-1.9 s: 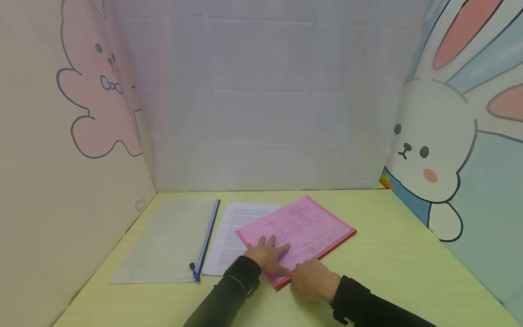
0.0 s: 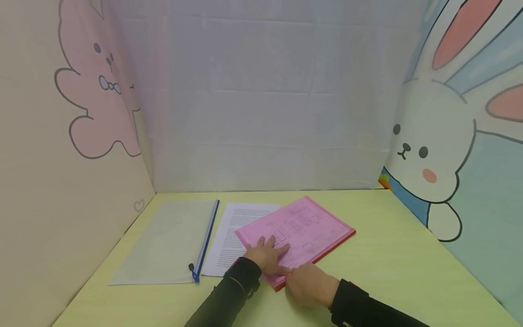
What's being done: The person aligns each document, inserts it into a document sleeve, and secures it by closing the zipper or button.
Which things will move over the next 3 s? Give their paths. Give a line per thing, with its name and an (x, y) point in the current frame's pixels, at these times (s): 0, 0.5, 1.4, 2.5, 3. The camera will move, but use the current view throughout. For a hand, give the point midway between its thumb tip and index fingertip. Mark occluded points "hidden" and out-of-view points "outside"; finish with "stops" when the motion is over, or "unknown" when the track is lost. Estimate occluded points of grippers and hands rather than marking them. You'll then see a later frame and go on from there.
right hand: (294, 292) (290, 293) (282, 298) (296, 261) unknown

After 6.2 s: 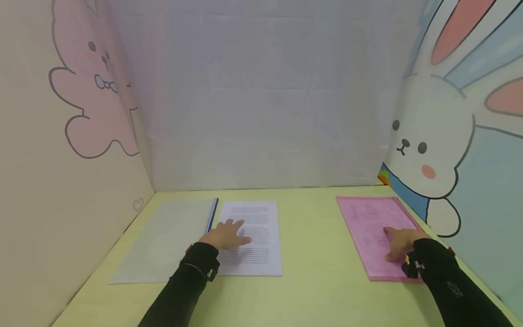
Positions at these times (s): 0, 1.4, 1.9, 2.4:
clear sleeve with blue zipper: (169, 239) (167, 237) (181, 218) hidden
left hand: (244, 231) (138, 244) (149, 203) unknown

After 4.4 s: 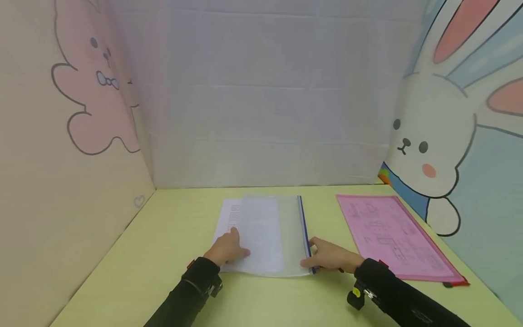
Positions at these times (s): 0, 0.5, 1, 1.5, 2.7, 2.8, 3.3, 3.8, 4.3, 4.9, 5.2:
left hand: (242, 244) (247, 253) (275, 265) stops
right hand: (302, 256) (313, 278) (303, 284) (290, 292) (291, 285) (293, 283) (295, 278) (295, 276) (299, 270) (299, 269) (301, 264)

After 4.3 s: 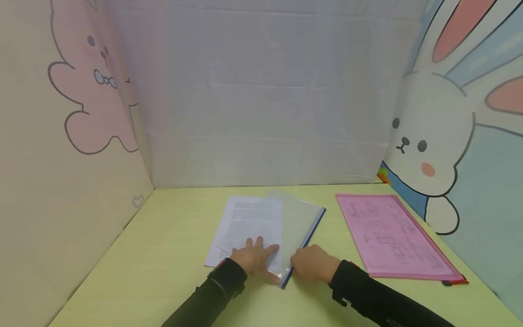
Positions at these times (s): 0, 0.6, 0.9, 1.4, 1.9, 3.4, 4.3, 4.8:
right hand: (299, 270) (299, 268) (301, 263) (304, 257) (307, 253) (306, 262) (309, 262) (314, 258)

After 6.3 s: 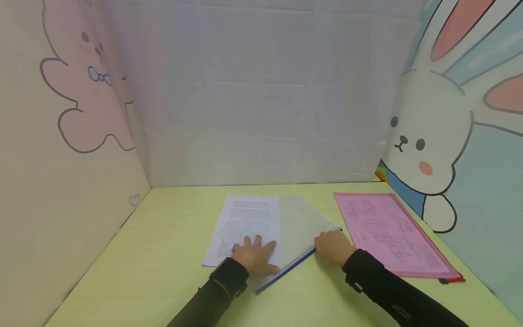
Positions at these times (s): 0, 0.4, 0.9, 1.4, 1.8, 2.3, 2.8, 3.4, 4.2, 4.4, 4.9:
left hand: (276, 256) (275, 257) (275, 256) (275, 257) (275, 257) (275, 256) (275, 257) (275, 257) (276, 257) (276, 256) (241, 233)
right hand: (322, 250) (326, 246) (326, 246) (331, 244) (331, 242) (334, 240) (340, 236) (342, 234) (300, 237) (294, 245) (290, 249)

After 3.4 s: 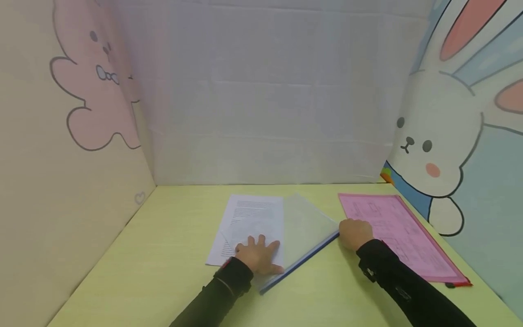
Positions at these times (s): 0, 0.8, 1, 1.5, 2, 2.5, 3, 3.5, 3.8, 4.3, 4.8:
clear sleeve with blue zipper: (284, 237) (284, 236) (284, 236) (284, 237) (285, 239) (281, 240) (281, 241) (277, 238) stops
white printed text document: (251, 230) (251, 230) (251, 230) (251, 230) (251, 231) (251, 231) (244, 232) (241, 233) (233, 229) (212, 200) hidden
left hand: (279, 257) (280, 257) (280, 257) (245, 233) (220, 249) (217, 245) (209, 243) (210, 240) (199, 225) (190, 196) unknown
right hand: (346, 235) (304, 237) (297, 246) (294, 249) (294, 245) (293, 240) (290, 246) (281, 242) stops

